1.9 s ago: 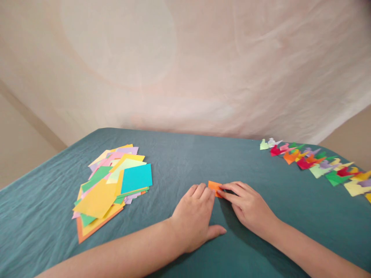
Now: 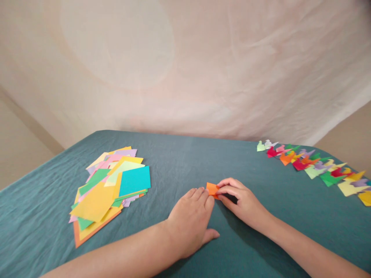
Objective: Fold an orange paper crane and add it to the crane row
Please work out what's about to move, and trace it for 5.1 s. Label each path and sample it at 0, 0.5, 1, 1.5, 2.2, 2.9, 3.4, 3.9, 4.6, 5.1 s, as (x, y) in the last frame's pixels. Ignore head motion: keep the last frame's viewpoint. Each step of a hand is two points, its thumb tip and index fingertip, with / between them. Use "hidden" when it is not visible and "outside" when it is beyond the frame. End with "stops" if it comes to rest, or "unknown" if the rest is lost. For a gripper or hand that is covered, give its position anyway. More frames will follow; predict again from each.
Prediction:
left hand: (221, 236)/(213, 199) (221, 236)/(213, 202) (207, 204)/(210, 190) (209, 201)/(209, 202) (207, 210)/(206, 205) (212, 220)/(213, 197) (217, 223)/(212, 197) (217, 227)/(213, 198) stops

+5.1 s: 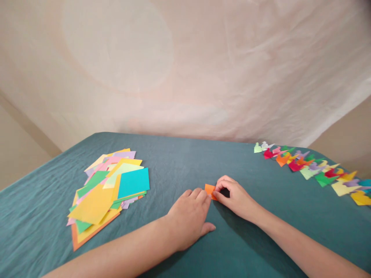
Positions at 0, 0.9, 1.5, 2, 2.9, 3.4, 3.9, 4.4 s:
right hand: (215, 192)/(217, 195) (215, 191)/(218, 194) (215, 192)/(217, 191) (215, 191)/(216, 191) (215, 193)/(217, 187) (220, 192)/(218, 185) (223, 190)/(220, 184) (220, 198)/(210, 198)

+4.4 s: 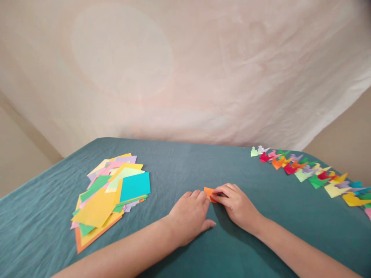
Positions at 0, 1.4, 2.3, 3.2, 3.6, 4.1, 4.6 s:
left hand: (215, 225)/(208, 205) (198, 203)/(203, 201) (196, 195)/(208, 195) (203, 199)/(213, 198) (203, 199)/(212, 199) (207, 206)/(214, 206) (201, 211)/(212, 209)

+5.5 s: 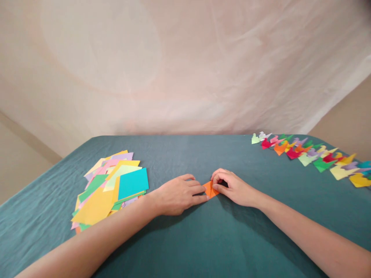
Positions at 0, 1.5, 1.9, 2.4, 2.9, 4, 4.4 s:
right hand: (215, 185)/(217, 189) (215, 185)/(216, 189) (215, 185)/(216, 189) (215, 184)/(217, 190) (215, 185)/(216, 189) (215, 185)/(213, 184) (215, 182)/(213, 178)

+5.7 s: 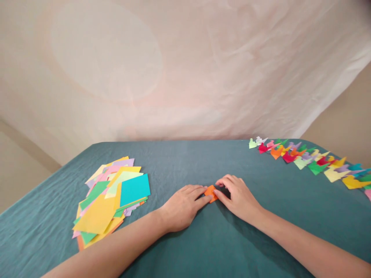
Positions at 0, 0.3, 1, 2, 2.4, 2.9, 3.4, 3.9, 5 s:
left hand: (200, 207)/(214, 198) (196, 207)/(212, 195) (209, 202)/(208, 201) (208, 202)/(212, 197) (207, 203)/(212, 198) (208, 202)/(212, 198) (209, 202)/(211, 198) (211, 204)/(213, 200) (212, 198)/(213, 199)
right hand: (218, 191)/(217, 187) (216, 191)/(217, 189) (216, 193)/(217, 195) (215, 204)/(215, 198) (217, 201)/(212, 198) (218, 200)/(209, 197) (220, 197)/(210, 197) stops

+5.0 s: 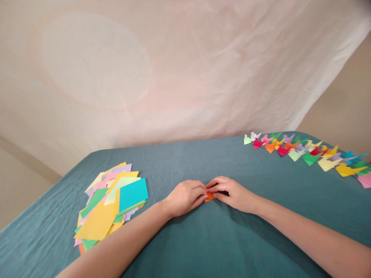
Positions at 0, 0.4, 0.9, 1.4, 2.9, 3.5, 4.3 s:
left hand: (206, 197)/(208, 198) (207, 198)/(210, 198) (206, 191)/(207, 195) (207, 194)/(208, 197) (205, 192)/(206, 196) (206, 191)/(206, 195) (220, 229)/(212, 195)
right hand: (213, 194)/(205, 195) (213, 195)/(206, 195) (215, 193)/(207, 196) (214, 194)/(207, 196) (226, 202)/(210, 200) (225, 212)/(209, 197) (224, 212)/(209, 196)

